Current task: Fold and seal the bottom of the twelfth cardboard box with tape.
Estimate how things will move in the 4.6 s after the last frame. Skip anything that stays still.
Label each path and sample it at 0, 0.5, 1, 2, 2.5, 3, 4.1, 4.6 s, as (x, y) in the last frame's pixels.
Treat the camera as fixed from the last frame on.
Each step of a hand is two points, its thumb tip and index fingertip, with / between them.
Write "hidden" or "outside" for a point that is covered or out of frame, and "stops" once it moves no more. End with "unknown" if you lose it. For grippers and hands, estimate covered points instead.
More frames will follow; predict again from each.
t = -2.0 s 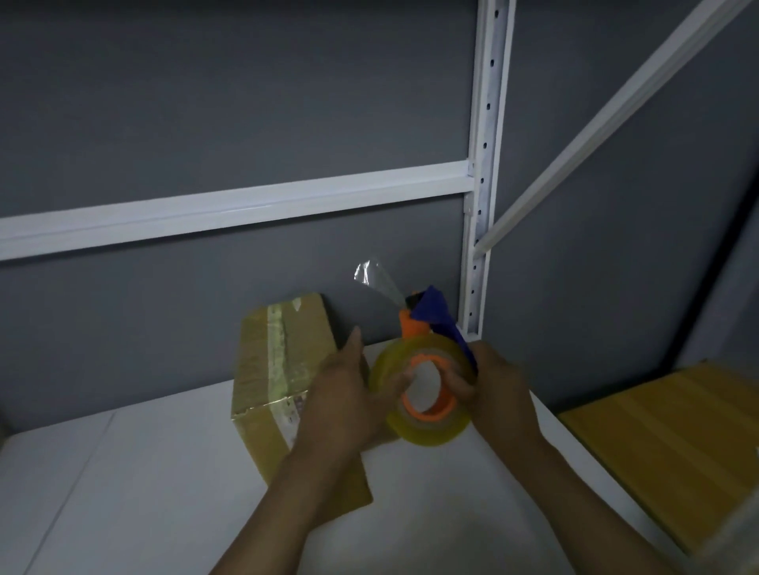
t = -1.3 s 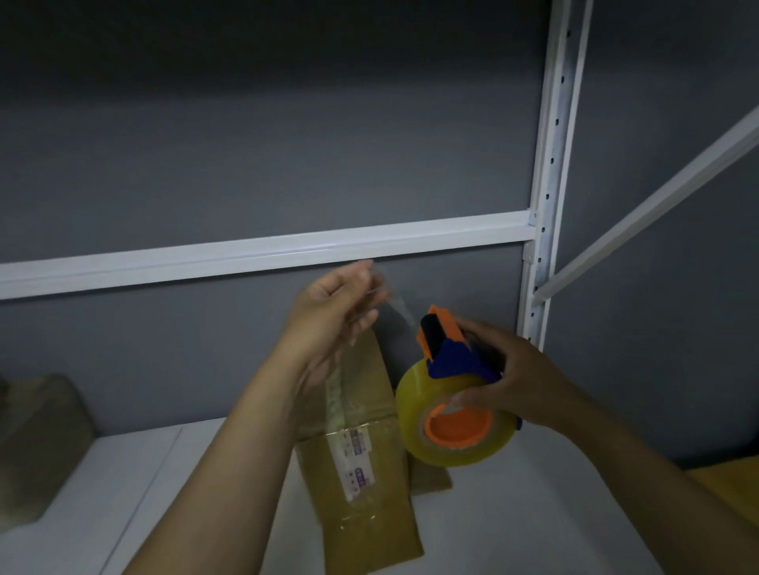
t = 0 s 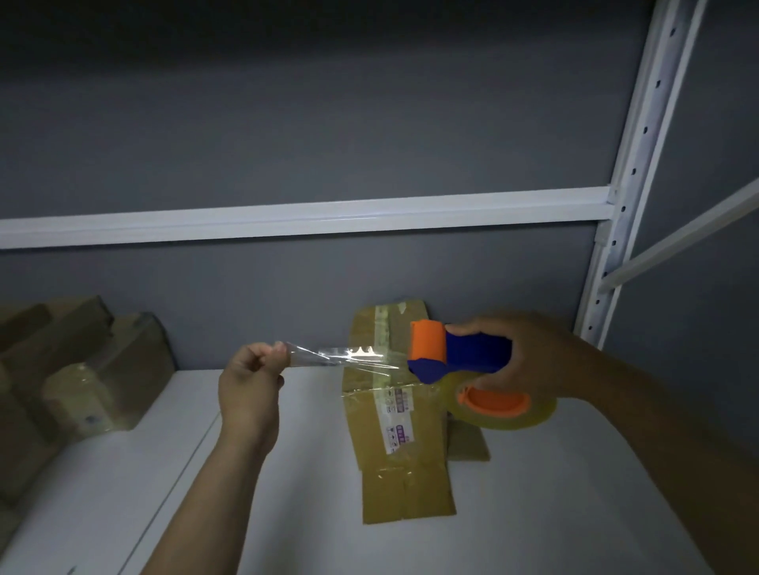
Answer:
brown cardboard box: (397, 405) (397, 405) (397, 405) (397, 405) (397, 405) (397, 405) (373, 393) (382, 392)
blue and orange tape dispenser with tape roll: (484, 376) (487, 383) (493, 388) (496, 381) (519, 385) (504, 406) (477, 406) (487, 455)
left hand: (284, 343)/(280, 355) (305, 355)/(294, 362) (280, 340)/(280, 326) (343, 375)/(342, 383) (323, 367)/(312, 392) (340, 390)/(336, 385) (369, 397)/(373, 368) (376, 396)/(378, 368)
right hand: (467, 387)/(448, 324) (472, 401)/(452, 331) (476, 405)/(457, 333) (481, 395)/(454, 328) (500, 393)/(468, 342) (486, 413)/(463, 354) (463, 417)/(442, 350) (461, 445)/(448, 388)

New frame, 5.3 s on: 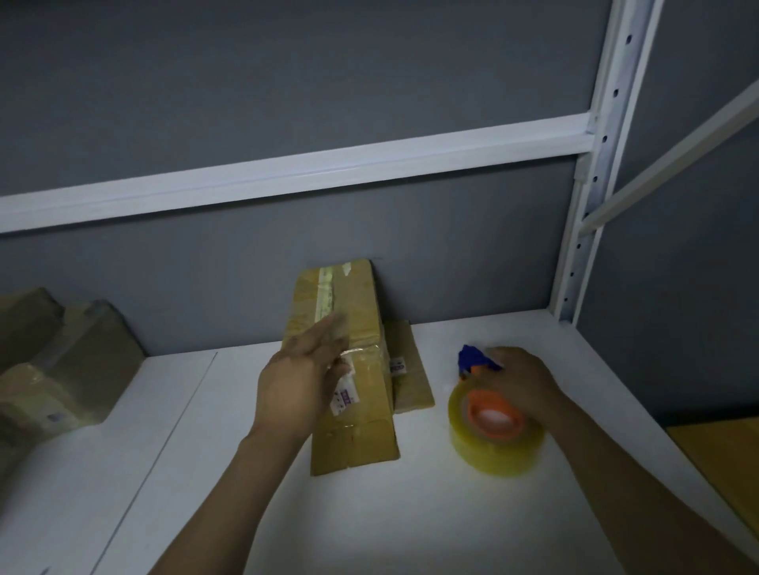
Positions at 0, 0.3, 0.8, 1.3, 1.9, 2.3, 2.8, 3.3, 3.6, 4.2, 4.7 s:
brown cardboard box: (342, 362) (338, 362) (335, 363) (333, 360) (331, 360) (327, 359) (328, 356) (337, 363) (342, 365) (330, 383) (311, 372)
left hand: (337, 371)/(340, 341) (333, 373)/(328, 341) (294, 378)/(294, 364) (274, 374)/(280, 370) (279, 371)/(285, 337) (311, 363)/(289, 347) (298, 357)/(306, 332) (304, 388)/(310, 341) (309, 394)/(307, 312) (283, 361)/(270, 307) (284, 411)/(287, 371)
right hand: (473, 372)/(477, 365) (361, 386)/(381, 333) (363, 371)/(354, 335) (356, 367)/(353, 332) (370, 361)/(352, 336) (343, 357)/(355, 342) (367, 349)/(353, 329) (389, 347)/(371, 332) (391, 345)/(373, 331) (342, 403)/(341, 359) (379, 316)/(386, 299)

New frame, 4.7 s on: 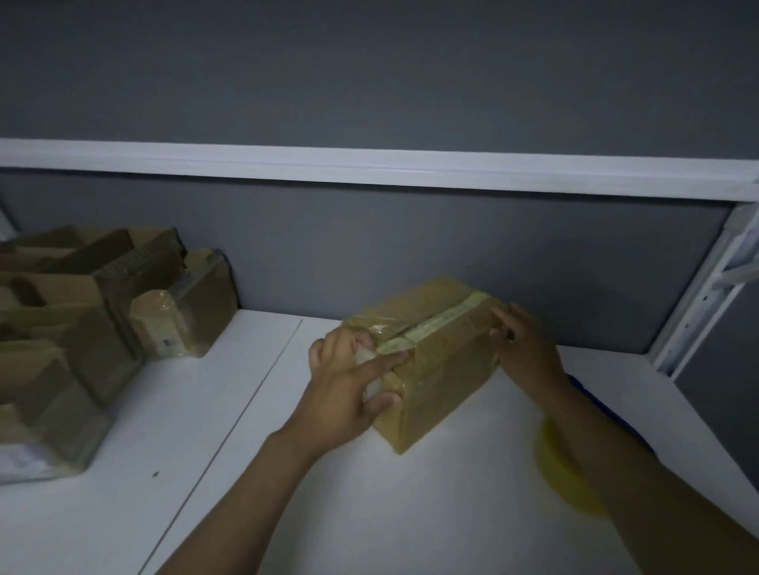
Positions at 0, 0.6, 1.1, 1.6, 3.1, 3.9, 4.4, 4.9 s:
brown cardboard box: (421, 359) (500, 376) (511, 389) (511, 389) (511, 389) (499, 386) (501, 388) (505, 388)
blue and orange tape dispenser with tape roll: (584, 453) (596, 450) outside outside (677, 441) (697, 486) (630, 525) (644, 537)
left hand: (402, 390)/(405, 353) (535, 407)/(502, 367) (694, 375)/(651, 318) (601, 284)/(606, 317) (442, 356)/(406, 360) (505, 466)/(512, 367) (514, 472)/(513, 367) (518, 472)/(511, 367)
right hand: (490, 322)/(493, 306) (618, 443)/(625, 445) (706, 391)/(755, 398) (708, 404)/(739, 308) (628, 427)/(609, 357) (658, 482)/(639, 397) (596, 507)/(595, 427) (633, 506)/(629, 444)

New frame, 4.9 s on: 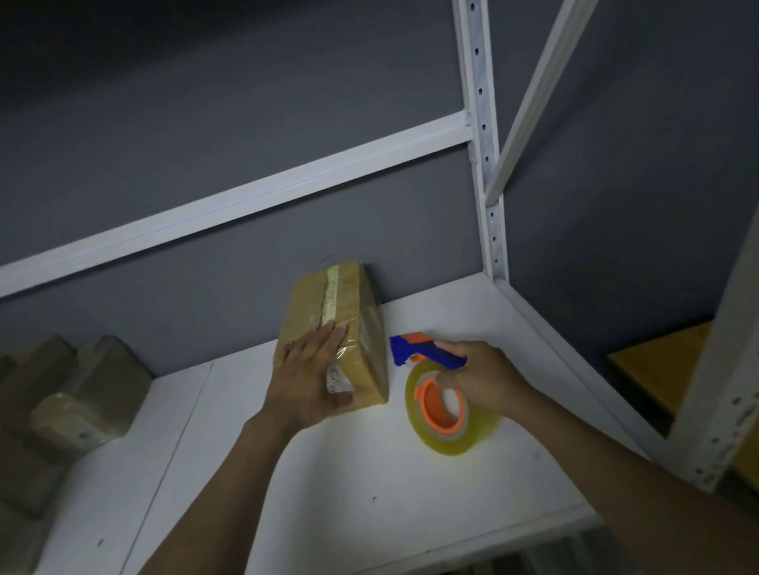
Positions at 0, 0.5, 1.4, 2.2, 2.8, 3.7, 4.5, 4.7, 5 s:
brown cardboard box: (332, 340) (338, 341) (321, 340) (321, 342) (321, 341) (244, 400) (266, 407) (264, 410) (256, 412)
blue and orange tape dispenser with tape roll: (442, 395) (456, 380) stops
left hand: (360, 394)/(339, 324) (325, 344)/(316, 315) (301, 385)/(304, 331) (311, 377)/(301, 334) (308, 355)/(307, 341) (221, 355)/(219, 339) (231, 363)/(201, 357) (217, 367)/(194, 386) (197, 391)/(188, 417)
right hand: (435, 378)/(432, 340) (418, 325)/(422, 310) (343, 321)/(327, 318) (346, 362)/(345, 325) (329, 354)/(346, 336) (337, 352)/(329, 345) (280, 350)/(305, 310) (293, 348)/(314, 308) (292, 359)/(301, 367)

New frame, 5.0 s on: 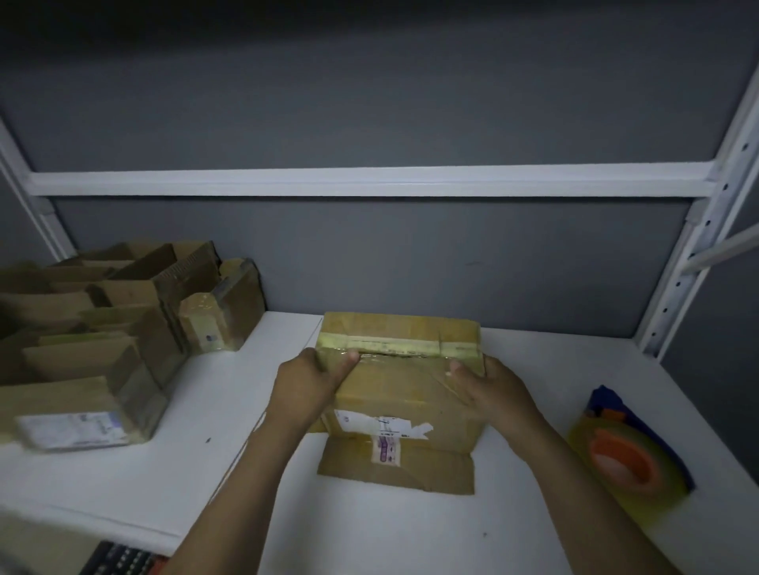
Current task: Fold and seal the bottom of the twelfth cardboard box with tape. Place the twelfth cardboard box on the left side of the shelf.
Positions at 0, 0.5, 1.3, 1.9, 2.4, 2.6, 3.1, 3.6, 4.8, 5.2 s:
brown cardboard box: (400, 394) (401, 349) (417, 378) (416, 372) (401, 370) (391, 366) (290, 316) (279, 286) stops
left hand: (354, 350)/(330, 369) (358, 336)/(322, 318) (397, 376)/(358, 322) (386, 380)/(354, 341) (371, 383)/(301, 314) (359, 388)/(312, 347) (249, 332)/(220, 305) (238, 285)/(221, 257) (464, 368)/(436, 355) (518, 419)/(489, 405)
right hand: (452, 358)/(450, 367) (468, 350)/(473, 351) (498, 348)/(502, 376) (491, 353)/(479, 327) (458, 368)/(465, 345) (452, 364)/(454, 345) (335, 306)/(347, 299) (307, 290)/(326, 284) (542, 393)/(563, 365) (566, 471)/(605, 411)

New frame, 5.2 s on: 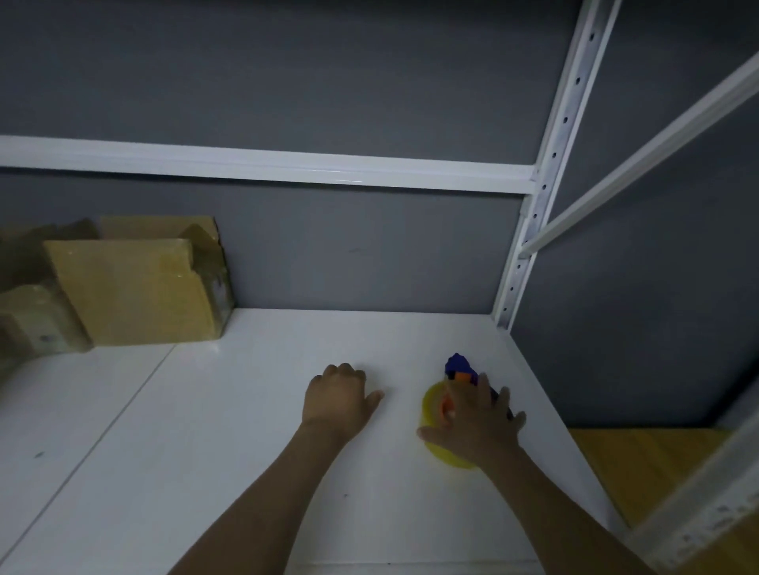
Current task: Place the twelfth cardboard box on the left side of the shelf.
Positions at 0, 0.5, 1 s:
blue and orange tape dispenser with tape roll: (463, 413) (423, 342) (407, 317)
left hand: (379, 388)/(358, 379) (353, 331)/(339, 322) (331, 305)/(320, 296)
right hand: (418, 428)/(453, 374) (397, 362)/(424, 328) (385, 334)/(412, 305)

